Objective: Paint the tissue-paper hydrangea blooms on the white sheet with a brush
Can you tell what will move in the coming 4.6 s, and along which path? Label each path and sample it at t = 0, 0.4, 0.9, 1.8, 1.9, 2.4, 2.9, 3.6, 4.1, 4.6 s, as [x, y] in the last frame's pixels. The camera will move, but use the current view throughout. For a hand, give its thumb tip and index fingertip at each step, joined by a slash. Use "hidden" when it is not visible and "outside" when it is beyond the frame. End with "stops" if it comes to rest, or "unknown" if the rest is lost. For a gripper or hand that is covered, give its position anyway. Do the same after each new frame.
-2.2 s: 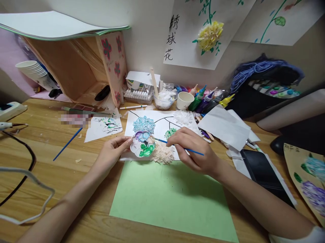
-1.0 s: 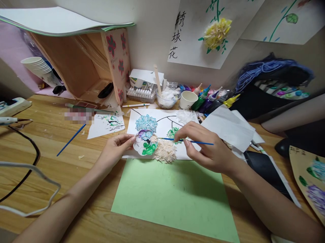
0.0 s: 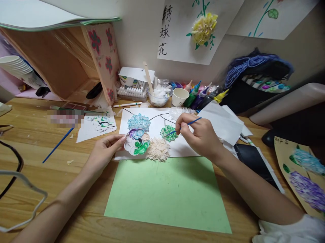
thin blue paintbrush: [185, 126] [184, 126] [181, 128] [185, 124] [188, 125] [183, 130] [184, 136] [187, 131] [190, 128] [179, 143]
right hand: [181, 124]/[178, 133] [181, 124]/[178, 133] [180, 124]/[176, 133] [184, 122]/[180, 131] [185, 121]/[182, 130] [184, 126]/[176, 134] [184, 132]/[175, 141] [186, 123]/[182, 138] [190, 122]/[184, 136] [181, 141]/[172, 147]

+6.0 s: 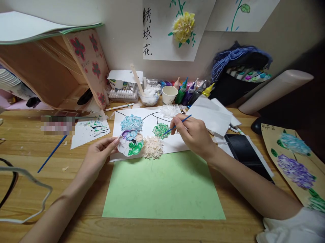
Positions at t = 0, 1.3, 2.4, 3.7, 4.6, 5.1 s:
thin blue paintbrush: [178, 125] [177, 125] [179, 124] [169, 143] [172, 137] [197, 144]
right hand: [174, 119]/[173, 135] [174, 119]/[174, 135] [177, 117]/[176, 135] [169, 142]/[160, 146] [175, 136]/[163, 140] [194, 143]/[200, 143]

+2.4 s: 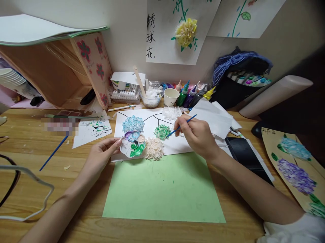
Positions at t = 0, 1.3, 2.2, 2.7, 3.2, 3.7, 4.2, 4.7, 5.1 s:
small white flower-shaped paint palette: [133, 144] [133, 146] [134, 147] [129, 141] [127, 139] [127, 139] [127, 139] [139, 142] [156, 144]
thin blue paintbrush: [181, 126] [171, 144] [174, 138] [198, 146] [196, 147] [195, 149] [196, 149] [207, 151] [200, 159]
left hand: [125, 141]/[124, 140] [125, 141]/[126, 141] [125, 141]/[125, 142] [119, 139]/[118, 137] [119, 135]/[116, 135] [119, 136]/[116, 134] [119, 136]/[117, 134] [129, 139]/[128, 138] [149, 141]/[147, 141]
right hand: [178, 119]/[177, 137] [171, 143]/[161, 147] [177, 137]/[165, 141] [195, 145]/[201, 146] [191, 146]/[195, 146] [190, 149]/[192, 148] [191, 148]/[192, 147] [203, 148]/[203, 149] [194, 159]/[188, 156]

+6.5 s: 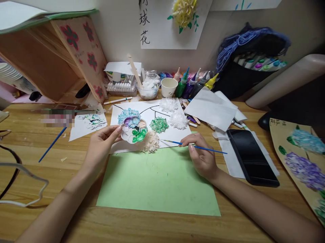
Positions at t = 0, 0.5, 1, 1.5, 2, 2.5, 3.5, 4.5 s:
small white flower-shaped paint palette: [134, 130] [135, 131] [135, 131] [135, 131] [135, 131] [136, 132] [143, 139] [132, 129]
thin blue paintbrush: [196, 147] [194, 147] [191, 148] [193, 147] [192, 146] [197, 141] [189, 149] [196, 148]
left hand: [122, 129]/[122, 127] [124, 129]/[123, 128] [124, 130]/[123, 128] [125, 130]/[124, 128] [125, 130]/[124, 128] [125, 130]/[125, 129] [135, 137]/[135, 136] [120, 127]/[121, 127]
right hand: [189, 145]/[183, 148] [187, 145]/[182, 148] [186, 146]/[181, 150] [189, 145]/[182, 150] [189, 143]/[182, 150] [197, 138]/[189, 142] [186, 149]/[176, 146] [192, 146]/[182, 147]

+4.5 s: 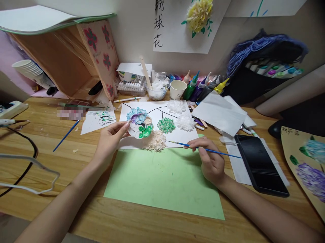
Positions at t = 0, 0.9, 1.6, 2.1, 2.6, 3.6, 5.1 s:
small white flower-shaped paint palette: [141, 126] [144, 128] [150, 134] [150, 134] [146, 131] [146, 130] [148, 133]
thin blue paintbrush: [204, 149] [202, 150] [193, 150] [203, 154] [200, 153] [201, 149] [202, 144]
left hand: [130, 124]/[130, 124] [134, 125]/[133, 125] [142, 133]/[142, 131] [141, 132]/[140, 131] [136, 128]/[135, 126] [136, 128]/[135, 127] [139, 130]/[138, 129]
right hand: [199, 147]/[190, 148] [196, 148]/[187, 150] [191, 153]/[180, 145] [201, 154]/[190, 149] [197, 152]/[188, 152] [199, 149]/[191, 148] [201, 144]/[192, 143]

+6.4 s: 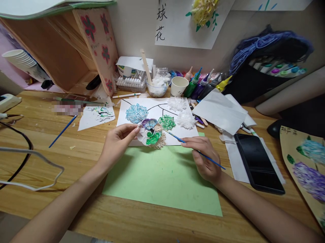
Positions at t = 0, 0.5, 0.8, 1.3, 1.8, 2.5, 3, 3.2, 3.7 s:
small white flower-shaped paint palette: [150, 132] [147, 129] [147, 129] [146, 128] [146, 127] [148, 129] [149, 131] [148, 130] [145, 128]
thin blue paintbrush: [196, 150] [201, 148] [203, 148] [197, 148] [197, 149] [194, 148] [189, 148] [194, 149] [195, 154]
left hand: [141, 128]/[141, 128] [138, 126]/[137, 125] [137, 125]/[136, 125] [136, 125]/[135, 124] [136, 124]/[136, 124] [140, 127]/[139, 126] [141, 128]/[141, 127] [140, 127]/[140, 127] [137, 125]/[137, 125]
right hand: [193, 151]/[182, 147] [199, 147]/[189, 149] [200, 146]/[190, 148] [195, 147]/[186, 147] [194, 148]/[184, 148] [194, 152]/[181, 143] [190, 152]/[177, 143] [196, 153]/[182, 145] [193, 153]/[181, 150]

